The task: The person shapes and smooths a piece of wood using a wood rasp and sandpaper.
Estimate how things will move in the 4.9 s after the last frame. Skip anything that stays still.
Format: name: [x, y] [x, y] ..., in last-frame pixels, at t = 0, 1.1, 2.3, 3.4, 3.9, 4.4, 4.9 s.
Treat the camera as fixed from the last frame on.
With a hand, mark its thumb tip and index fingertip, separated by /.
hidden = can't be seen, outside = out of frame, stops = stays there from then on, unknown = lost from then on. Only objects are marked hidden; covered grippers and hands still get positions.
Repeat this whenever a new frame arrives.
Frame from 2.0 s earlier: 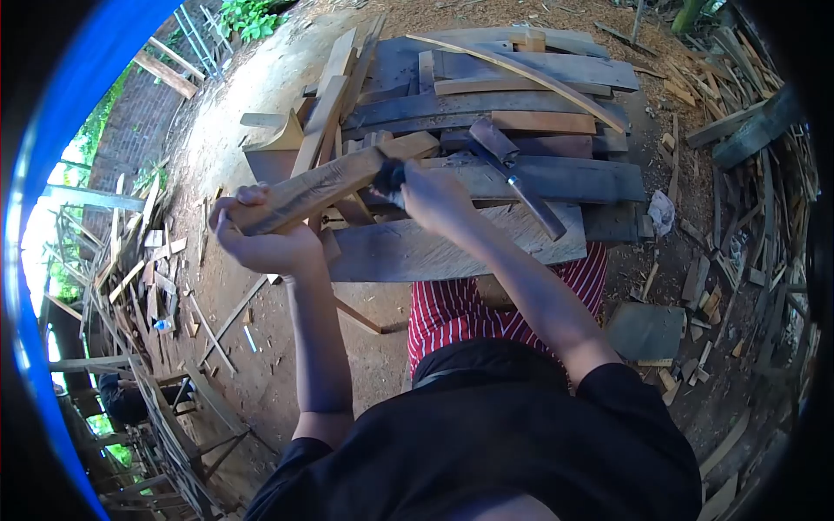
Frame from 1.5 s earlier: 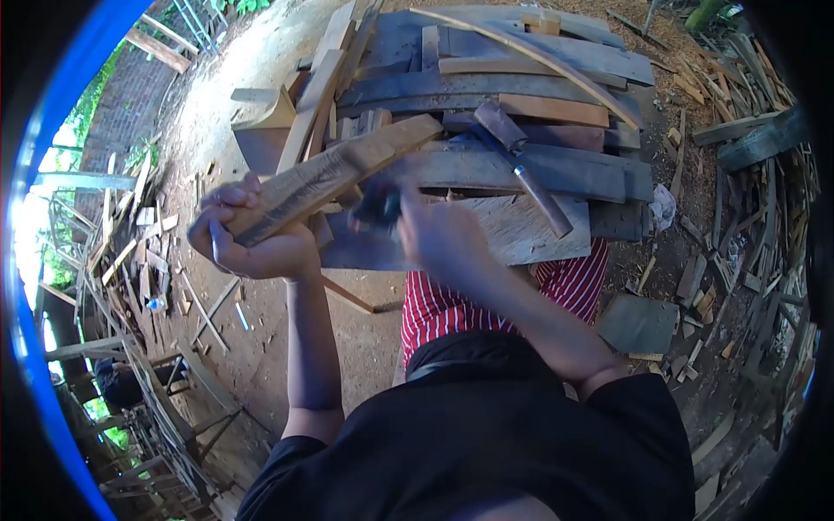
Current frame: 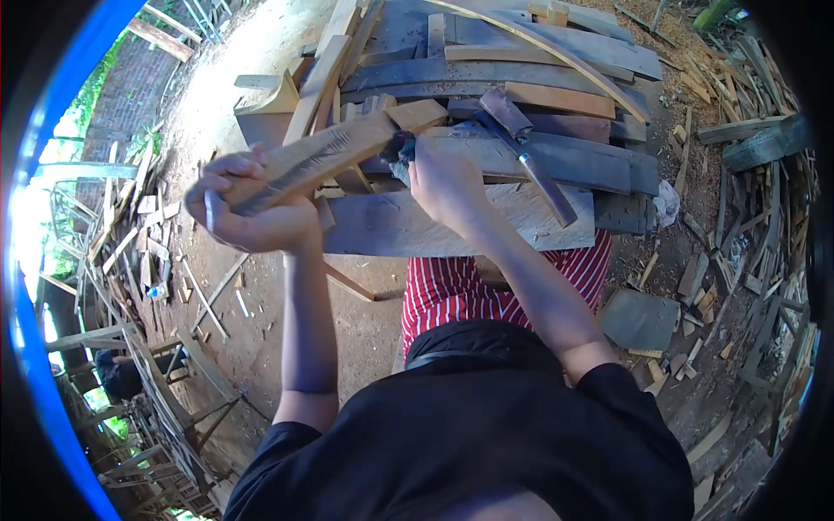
tapered wooden piece with dark grain: [322, 158] [333, 150] [340, 173] [380, 142] [366, 132] [379, 124] [376, 157]
wood rasp with cloth-wrapped handle: [400, 150] [387, 181] [372, 207] [423, 137] [417, 158] [431, 118] [413, 143]
left hand: [207, 196]/[218, 184] [210, 189]/[219, 179] [261, 233]/[254, 209] [302, 225]/[293, 189] [291, 208]/[289, 167] [295, 201]/[289, 158] [281, 213]/[295, 199]
right hand: [412, 171]/[425, 160] [411, 205]/[423, 185] [409, 229]/[415, 212] [437, 165]/[447, 146] [442, 187]/[454, 173] [441, 133]/[454, 129] [421, 165]/[432, 150]

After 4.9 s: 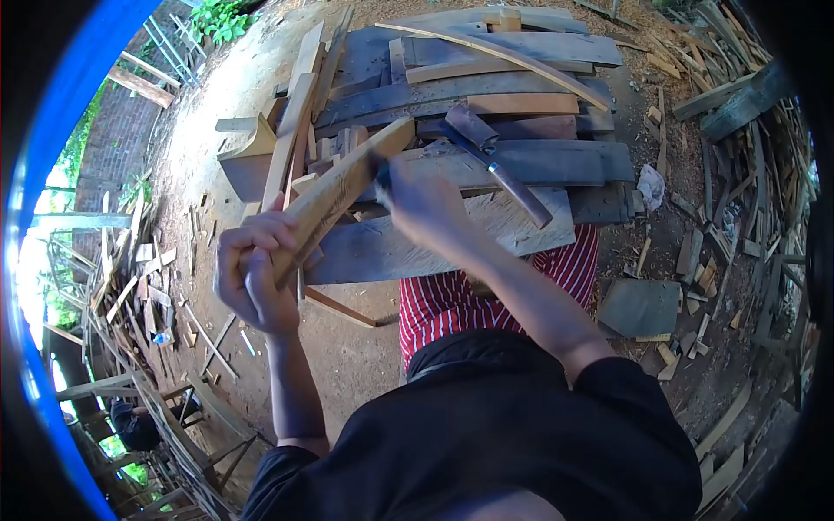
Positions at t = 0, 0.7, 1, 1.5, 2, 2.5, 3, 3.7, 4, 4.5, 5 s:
wood rasp with cloth-wrapped handle: [380, 171] [387, 154] [389, 156] [379, 172] [369, 175] [389, 148] [379, 179] [391, 164] [384, 174] [396, 149] [365, 183]
left hand: [261, 252]/[271, 238] [270, 262]/[278, 257] [256, 253]/[267, 248] [250, 247]/[255, 233] [230, 242]/[238, 228] [242, 250]/[249, 236] [243, 252]/[251, 238] [239, 249]/[245, 238] [228, 243]/[234, 227] [227, 236]/[232, 215] [221, 230]/[227, 210]
right hand: [391, 190]/[400, 175] [402, 168]/[406, 155] [403, 169]/[410, 154] [394, 178]/[402, 163] [387, 190]/[396, 171] [402, 164]/[407, 156] [387, 198]/[404, 176] [403, 171]/[413, 163] [400, 174]/[410, 170] [405, 160]/[414, 153] [382, 200]/[391, 184]

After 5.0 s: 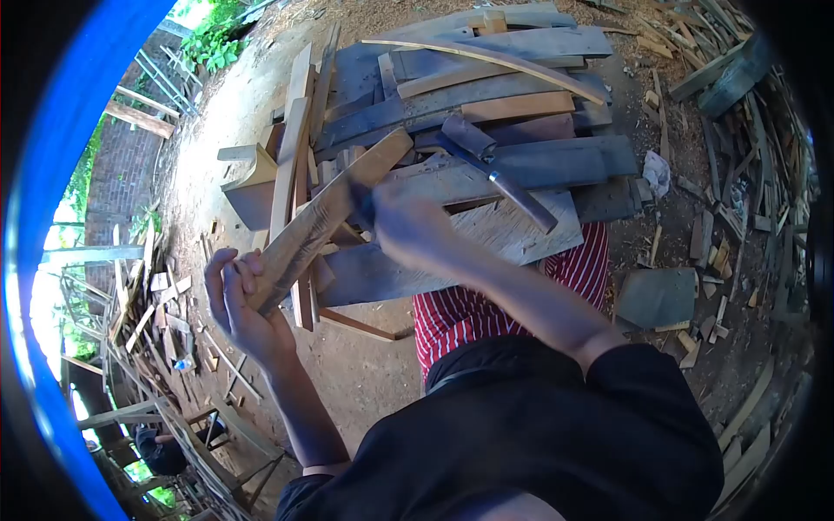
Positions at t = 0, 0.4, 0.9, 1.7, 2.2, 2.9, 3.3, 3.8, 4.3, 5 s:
tapered wooden piece with dark grain: [322, 216] [319, 236] [318, 240] [327, 237] [326, 235] [329, 234] [336, 235] [336, 229] [334, 225] [325, 237]
wood rasp with cloth-wrapped handle: [366, 206] [399, 175] [366, 221] [360, 200] [358, 290] [351, 257] [372, 211] [353, 216] [346, 275] [343, 280]
left hand: [229, 268]/[232, 248] [222, 269]/[224, 246] [242, 283]/[241, 263] [245, 266]/[241, 249] [239, 264]/[234, 250] [266, 276]/[265, 264] [289, 284]/[301, 283] [262, 283]/[264, 275] [237, 280]/[227, 269] [237, 290]/[231, 281]
right hand: [384, 222]/[392, 204] [416, 182]/[423, 173] [392, 228]/[396, 209] [381, 225]/[385, 205] [397, 307]/[398, 284] [396, 270]/[391, 251] [393, 231]/[396, 210] [373, 235]/[375, 214] [389, 293]/[388, 278] [380, 293]/[376, 271]

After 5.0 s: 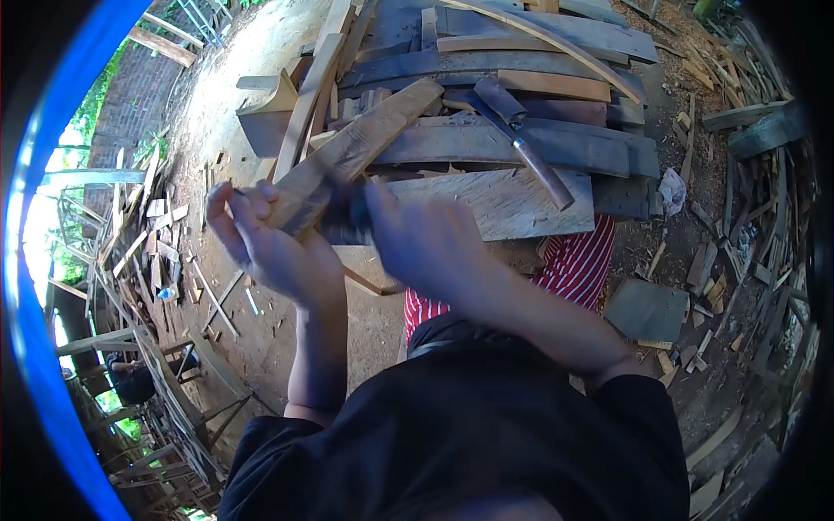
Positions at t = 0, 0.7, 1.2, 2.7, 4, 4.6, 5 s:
tapered wooden piece with dark grain: [341, 156] [339, 162] [346, 154] [361, 140] [312, 176] [375, 209] [363, 227]
wood rasp with cloth-wrapped handle: [349, 208] [381, 174] [401, 148] [409, 135] [470, 86] [498, 93] [467, 92]
left hand: [235, 196]/[230, 186] [241, 204]/[234, 196] [241, 197]/[240, 186] [240, 202]/[250, 197] [188, 237]/[184, 221] [264, 277]/[327, 241] [338, 262]/[376, 248]
right hand: [385, 229]/[386, 205] [402, 195]/[407, 166] [413, 164]/[420, 139] [423, 137]/[432, 124] [464, 92]/[467, 95] [481, 82]/[479, 96] [454, 108]/[474, 97]

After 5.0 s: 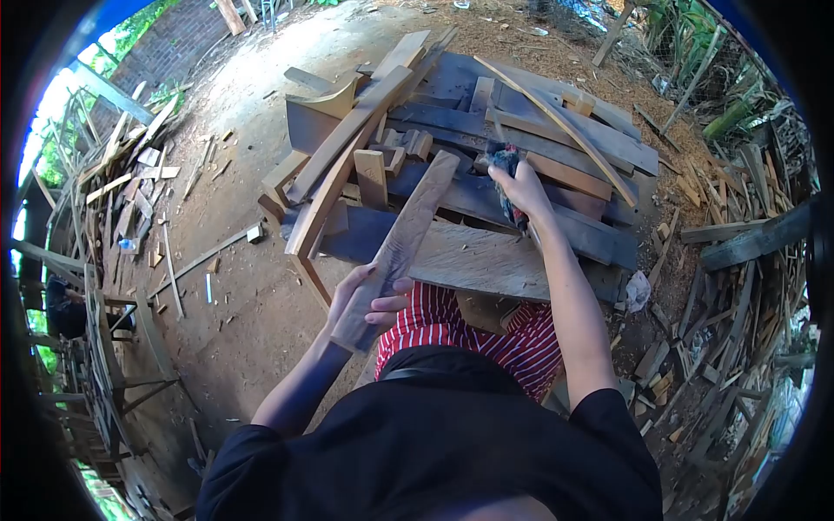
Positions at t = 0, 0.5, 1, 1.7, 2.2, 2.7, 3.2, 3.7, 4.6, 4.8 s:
tapered wooden piece with dark grain: [403, 241] [416, 231] [415, 218] [418, 220] [421, 217] [423, 211] [422, 216] stops
wood rasp with cloth-wrapped handle: [503, 162] [478, 189] [445, 174] [453, 178] [455, 158] [464, 161] [450, 174] [442, 197] [435, 192] [425, 210]
left hand: [369, 264]/[407, 263] [391, 259]/[414, 259] [398, 246]/[416, 242] [392, 235]/[416, 247] [391, 234]/[414, 248] [390, 232]/[416, 247] [392, 232]/[408, 232] [390, 232]/[415, 245] [371, 240]/[407, 246] [369, 239]/[404, 245]
right hand: [490, 171]/[505, 168] [482, 205]/[495, 188] [463, 194]/[454, 168] [466, 194]/[458, 165] [463, 176]/[458, 149] [472, 179]/[470, 155] [466, 192]/[463, 174] [458, 223]/[451, 197] [449, 212]/[446, 173] [451, 236]/[445, 200]

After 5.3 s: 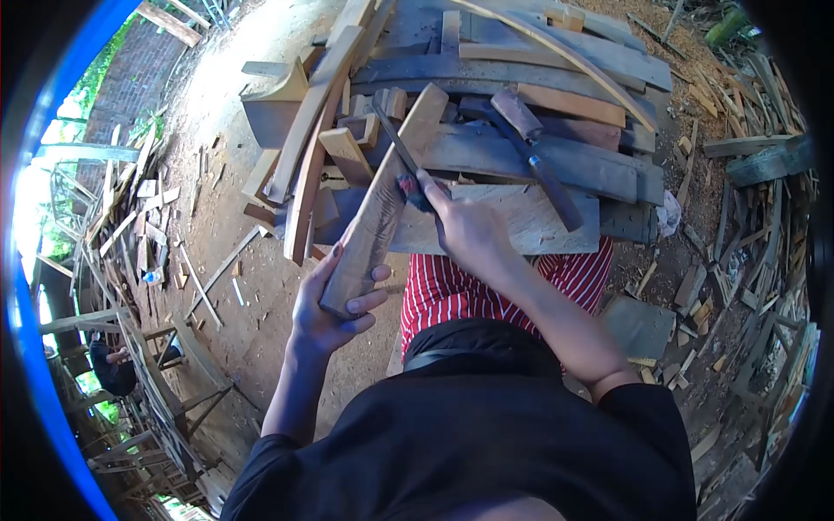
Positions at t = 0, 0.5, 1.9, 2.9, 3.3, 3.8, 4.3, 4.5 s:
wood rasp with cloth-wrapped handle: [414, 186] [415, 151] [429, 113] [445, 147] [416, 135] [423, 130] [423, 152] [425, 119]
right hand: [442, 200]/[428, 165] [441, 166]/[424, 136] [449, 116]/[432, 101] [465, 171]/[450, 139] [444, 142]/[429, 109] [455, 141]/[442, 118] [451, 163]/[437, 133] [450, 137]/[437, 109]

